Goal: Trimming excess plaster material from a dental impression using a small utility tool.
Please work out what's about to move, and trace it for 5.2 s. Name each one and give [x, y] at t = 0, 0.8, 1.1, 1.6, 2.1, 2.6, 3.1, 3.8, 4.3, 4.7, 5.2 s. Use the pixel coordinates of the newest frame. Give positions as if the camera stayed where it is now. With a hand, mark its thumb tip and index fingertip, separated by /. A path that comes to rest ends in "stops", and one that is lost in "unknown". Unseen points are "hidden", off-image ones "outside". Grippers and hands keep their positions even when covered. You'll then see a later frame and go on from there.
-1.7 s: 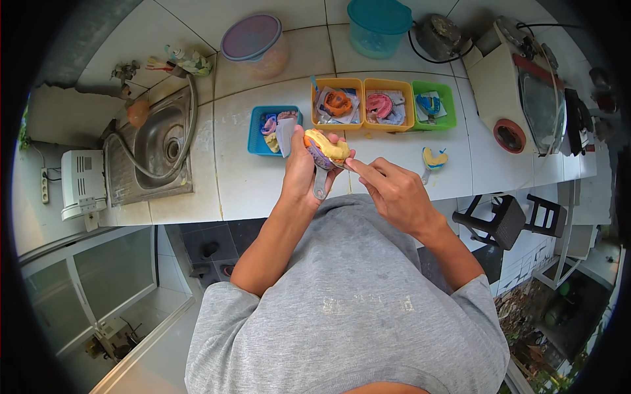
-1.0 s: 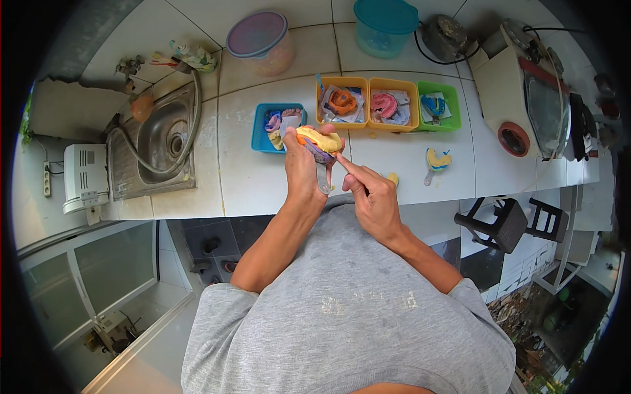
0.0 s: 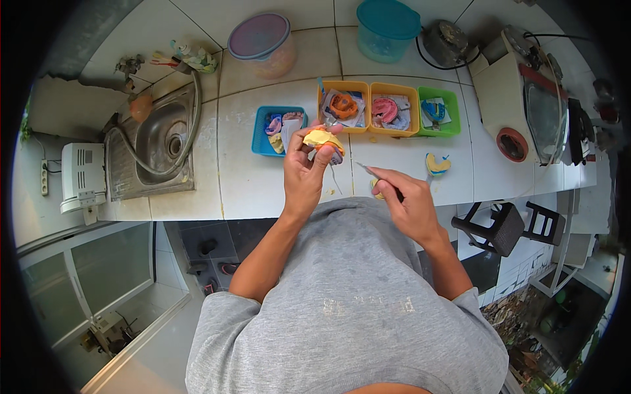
orange and purple dental impression tray: [328, 154] [338, 167] [332, 151] [330, 146] [330, 161] [332, 165] [335, 160] [333, 158] [334, 161] [330, 153] [331, 151]
yellow plaster dental cast: [322, 139] [334, 157] [330, 141] [330, 135] [340, 149] [342, 154] [341, 148] [342, 148] [336, 149] [333, 142] [342, 143]
small brown-handled knife: [377, 176] [360, 167] [363, 166] [364, 166] [356, 168] [359, 171] [366, 164] [373, 179] [356, 167] [363, 173] [388, 176]
left hand: [328, 142]/[323, 124] [351, 169]/[343, 140] [347, 154]/[335, 126] [344, 146]/[333, 124] [313, 136]/[329, 133] [318, 140]/[330, 136] [338, 169]/[332, 136] [334, 161]/[330, 133] [352, 169]/[341, 133] [348, 156]/[330, 127] [300, 128]/[330, 124]
right hand: [380, 183]/[372, 165] [376, 178]/[360, 160] [361, 174]/[354, 148] [362, 167]/[356, 146] [371, 185]/[360, 164] [375, 185]/[365, 167] [373, 177]/[365, 154] [368, 184]/[365, 161] [367, 180]/[358, 157] [357, 176]/[356, 153] [383, 176]/[377, 156]

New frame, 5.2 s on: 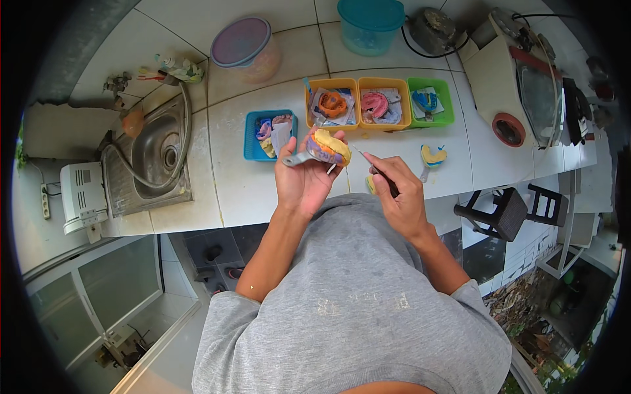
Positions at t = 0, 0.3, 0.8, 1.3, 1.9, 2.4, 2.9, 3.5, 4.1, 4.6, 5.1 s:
orange and purple dental impression tray: [321, 153] [321, 148] [320, 150] [318, 149] [323, 143] [323, 144] [325, 148] [319, 149] [320, 149] [326, 164] [337, 164]
yellow plaster dental cast: [331, 144] [332, 138] [329, 141] [329, 142] [333, 135] [333, 139] [336, 141] [325, 137] [335, 137] [341, 163] [354, 162]
small brown-handled knife: [380, 174] [369, 181] [353, 163] [382, 162] [366, 171] [352, 162] [374, 169] [345, 152] [388, 146] [358, 158] [367, 156]
left hand: [287, 133]/[319, 126] [270, 136]/[316, 119] [312, 139]/[313, 121] [308, 134]/[321, 127] [311, 129]/[335, 128] [313, 129]/[333, 128] [315, 131]/[330, 128] [294, 136]/[313, 121] [300, 134]/[316, 113] [311, 144]/[332, 130] [329, 154]/[340, 127]
right hand: [376, 175]/[368, 155] [364, 184]/[356, 162] [372, 181]/[357, 156] [380, 172]/[360, 150] [367, 177]/[358, 153] [375, 177]/[357, 156] [378, 178]/[361, 161] [360, 168]/[346, 147] [362, 170]/[374, 122] [341, 190]/[338, 136] [356, 182]/[343, 137]

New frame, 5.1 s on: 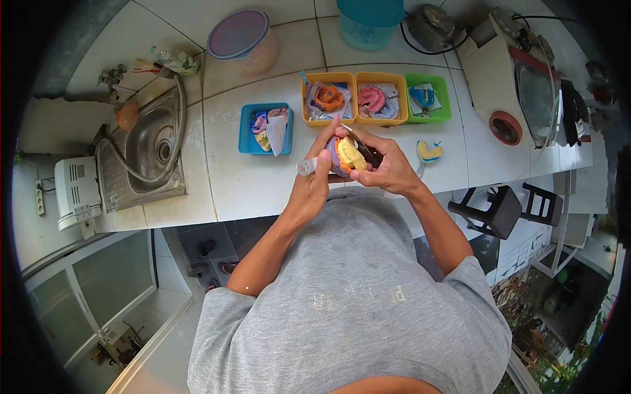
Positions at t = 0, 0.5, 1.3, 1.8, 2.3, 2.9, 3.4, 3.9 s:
orange and purple dental impression tray: [334, 158] [324, 155] [316, 150] [326, 155] [325, 161] [328, 165] [313, 151] [321, 105]
yellow plaster dental cast: [351, 156] [322, 139] [322, 134] [345, 152] [338, 161] [348, 161] [370, 139] [380, 134]
small brown-handled knife: [364, 150] [351, 158] [342, 159] [369, 154] [357, 163] [365, 163] [376, 175] [380, 167]
left hand: [326, 147]/[338, 120] [324, 154]/[311, 127] [333, 147]/[314, 123] [306, 127]/[332, 127] [316, 146]/[334, 138] [311, 147]/[338, 140] [284, 129]/[322, 121] [306, 92]/[317, 98]
right hand: [353, 176]/[340, 131] [355, 175]/[344, 141] [343, 173]/[341, 145] [349, 185]/[342, 117] [329, 182]/[337, 140] [344, 172]/[344, 133] [395, 128]/[355, 123] [414, 121]/[357, 116]

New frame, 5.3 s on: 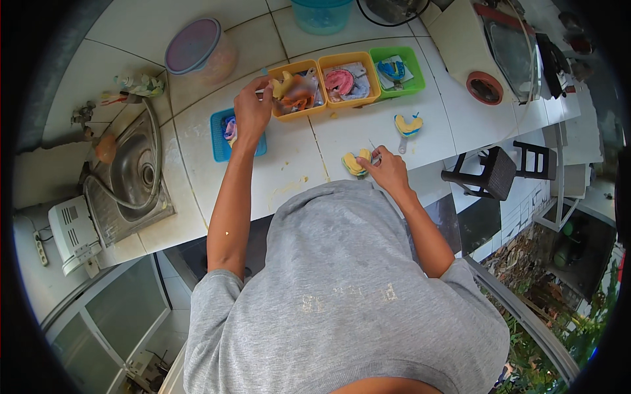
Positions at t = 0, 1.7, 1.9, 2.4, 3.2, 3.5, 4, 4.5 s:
yellow plaster dental cast: [282, 84] [280, 97] stops
small brown-handled knife: [377, 153] [318, 173] [354, 158] [340, 158] [334, 155] [360, 153] [335, 157] [332, 164]
blue impression tray with yellow plaster: [357, 163] [302, 175] [302, 150] [309, 141] [308, 142] [306, 143] [314, 152] [311, 148]
left hand: [272, 86]/[268, 75] [303, 151]/[327, 151] [275, 120]/[300, 112] [281, 121]/[308, 110] [284, 131]/[301, 120] [267, 133]/[296, 112] [269, 119]/[320, 109] [283, 124]/[311, 115]
right hand: [359, 160]/[375, 159] [315, 179]/[303, 156] [342, 157]/[335, 133] [347, 167]/[349, 165] [337, 163]/[342, 167] [338, 169]/[342, 146] [333, 173]/[325, 143] [342, 173]/[343, 165]

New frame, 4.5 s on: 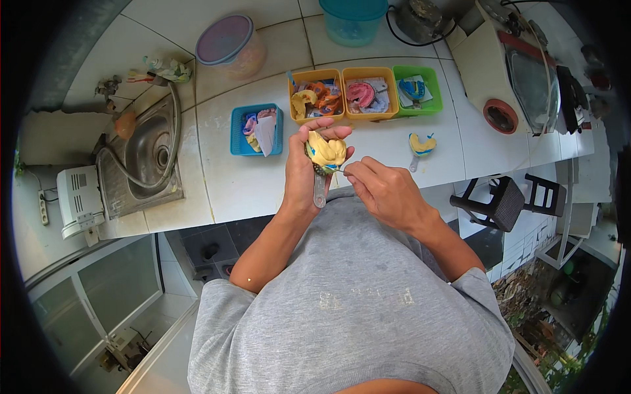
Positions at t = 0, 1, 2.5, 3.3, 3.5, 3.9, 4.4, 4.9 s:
small brown-handled knife: [343, 171] [332, 172] [332, 177] [374, 161] [376, 148] [371, 154] [347, 159] [391, 163]
blue impression tray with yellow plaster: [325, 153] [315, 154] [312, 158] [343, 157] [345, 143] [320, 144] [326, 142] [330, 143]
left hand: [301, 126]/[330, 122] [287, 133]/[315, 127] [286, 140]/[314, 130] [313, 120]/[353, 128] [285, 132]/[335, 112] [301, 131]/[320, 124] [314, 138]/[331, 133] [319, 140]/[335, 134]
right hand: [351, 181]/[353, 174] [342, 179]/[346, 177] [329, 181]/[336, 194] [348, 184]/[351, 137] [343, 167]/[357, 141] [373, 168]/[368, 136] [354, 170]/[352, 159] [375, 162]/[375, 156]

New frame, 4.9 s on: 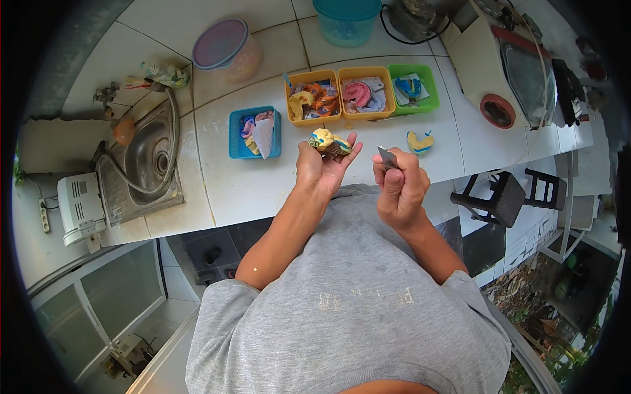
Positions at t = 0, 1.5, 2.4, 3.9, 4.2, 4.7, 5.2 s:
small brown-handled knife: [388, 160] [341, 166] [343, 165] [341, 164] [336, 170] stops
blue impression tray with yellow plaster: [328, 143] [327, 144] [329, 146] [319, 144] [323, 156] stops
left hand: [317, 141]/[333, 134] [312, 133]/[324, 128] [317, 129]/[330, 129] [292, 120]/[320, 120] [298, 132]/[323, 140] [293, 136]/[319, 134] [292, 139]/[322, 129]
right hand: [373, 159]/[372, 154] [362, 184]/[348, 161] [365, 185]/[346, 162] [355, 178]/[343, 158] [357, 180]/[341, 162] [348, 189]/[337, 160] [347, 188]/[337, 163]

